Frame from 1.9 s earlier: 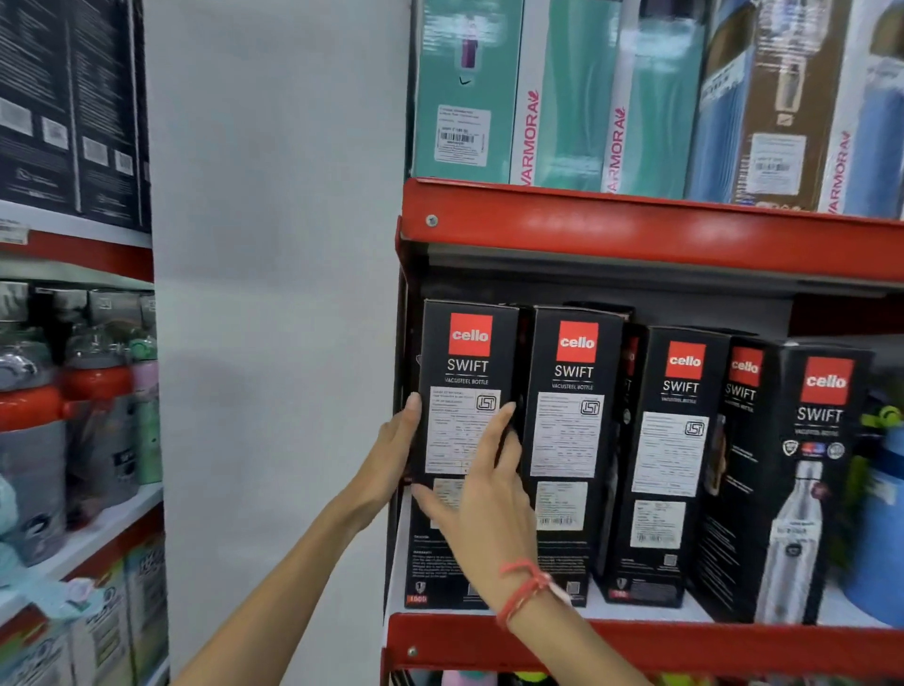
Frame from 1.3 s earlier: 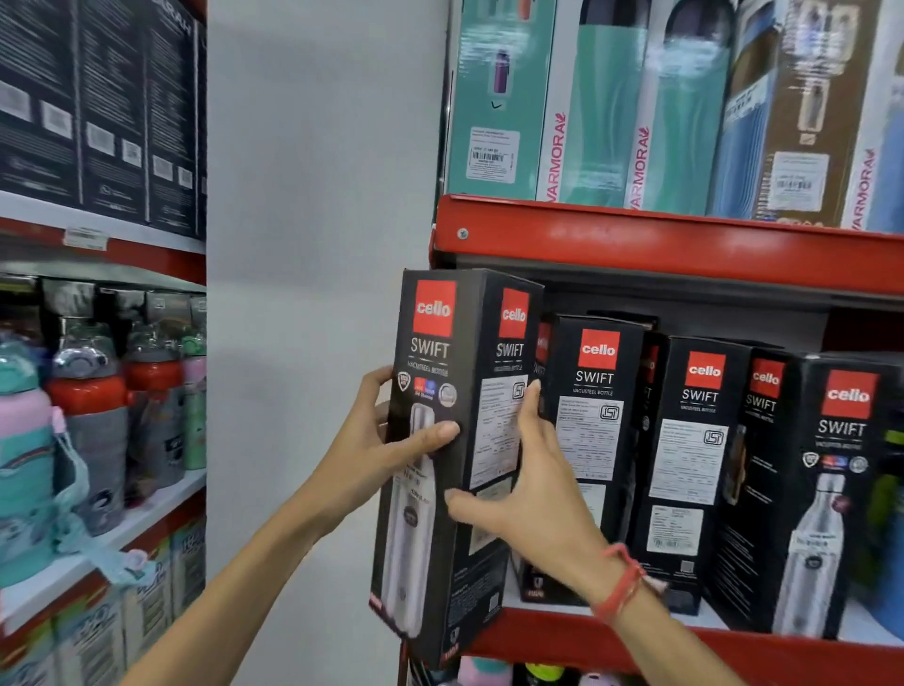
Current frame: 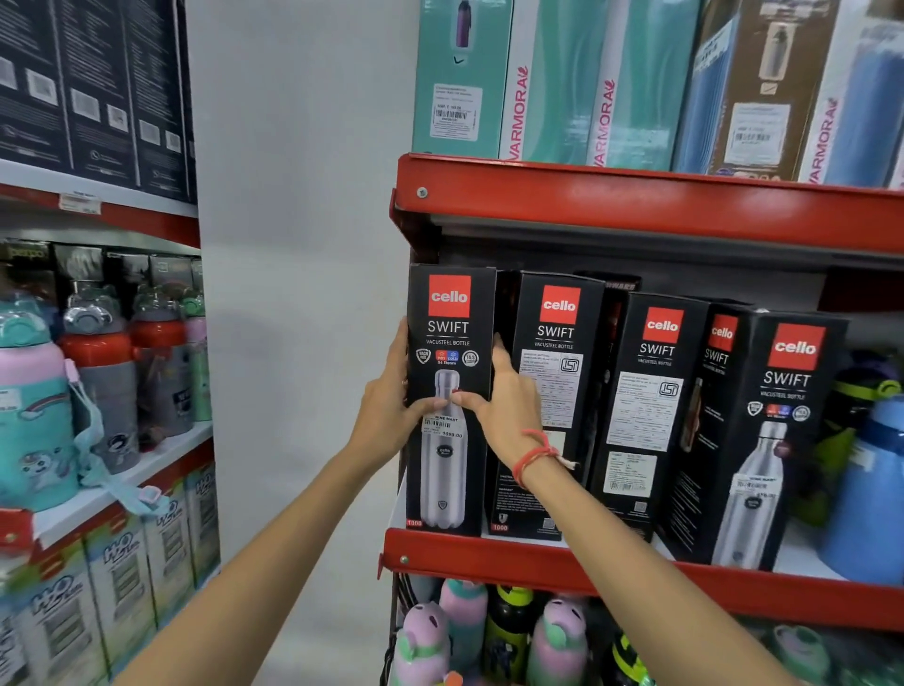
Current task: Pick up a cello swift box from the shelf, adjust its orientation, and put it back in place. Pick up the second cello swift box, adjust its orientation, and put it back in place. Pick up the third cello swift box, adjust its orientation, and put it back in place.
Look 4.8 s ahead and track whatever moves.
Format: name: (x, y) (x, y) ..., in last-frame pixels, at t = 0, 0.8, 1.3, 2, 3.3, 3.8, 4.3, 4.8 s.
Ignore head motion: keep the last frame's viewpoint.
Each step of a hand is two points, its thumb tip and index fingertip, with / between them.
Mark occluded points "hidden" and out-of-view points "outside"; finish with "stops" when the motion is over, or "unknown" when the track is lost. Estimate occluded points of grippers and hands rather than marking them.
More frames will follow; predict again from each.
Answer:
black Cello Swift bottle box: (548, 403) (547, 407) (617, 404) (622, 503) (565, 411) stops
black Cello Swift bottle box: (644, 417) (644, 417) (644, 417) (644, 417) (642, 419) (740, 408) (733, 432) (668, 415)
left hand: (444, 397)/(402, 316) (467, 394)/(423, 335) (556, 415)/(493, 325) (668, 564)/(607, 437) (552, 407)/(520, 343) (675, 419)/(645, 336) (763, 487)/(699, 360) (639, 430)/(621, 355)
right hand: (455, 391)/(499, 330) (502, 378)/(595, 323) (574, 377)/(701, 299) (683, 496)/(689, 335) (600, 399)/(691, 345) (713, 411)/(890, 322) (774, 448)/(855, 296) (681, 422)/(737, 330)

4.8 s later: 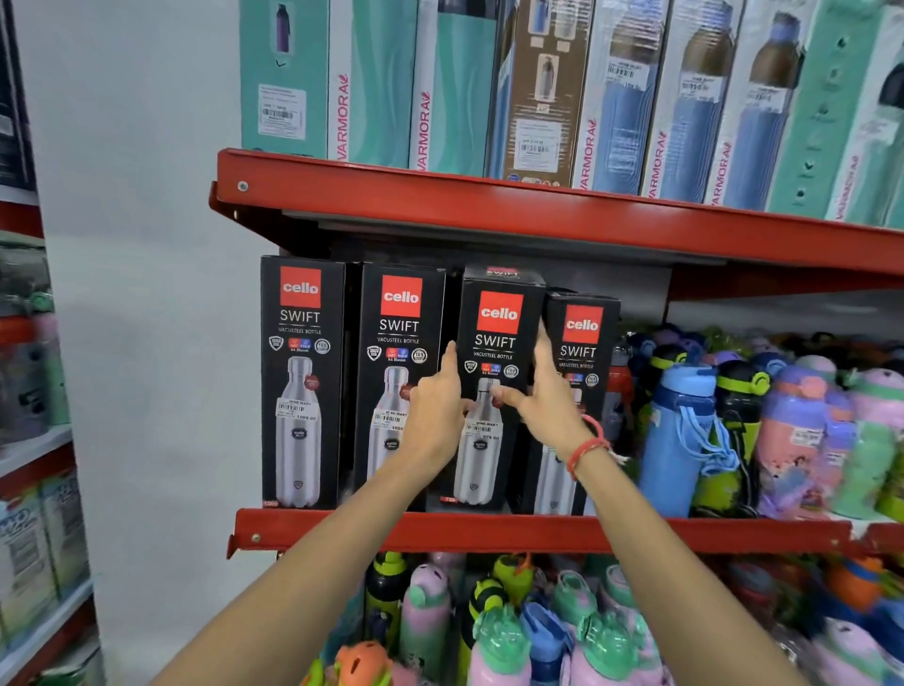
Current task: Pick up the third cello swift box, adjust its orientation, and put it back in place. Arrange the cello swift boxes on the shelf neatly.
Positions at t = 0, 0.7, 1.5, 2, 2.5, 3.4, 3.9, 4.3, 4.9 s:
left hand: (462, 402)/(447, 337) (452, 414)/(442, 344) (281, 376)/(281, 353) (230, 417)/(250, 384) (232, 431)/(259, 408) (361, 456)/(357, 431) (478, 454)/(448, 424) (448, 452)/(444, 449) (559, 470)/(533, 452)
right hand: (493, 392)/(536, 313) (505, 354)/(514, 304) (368, 370)/(370, 339) (297, 426)/(342, 398) (309, 442)/(339, 410) (401, 473)/(432, 423) (484, 463)/(512, 427) (490, 481)/(515, 429) (571, 474)/(601, 433)

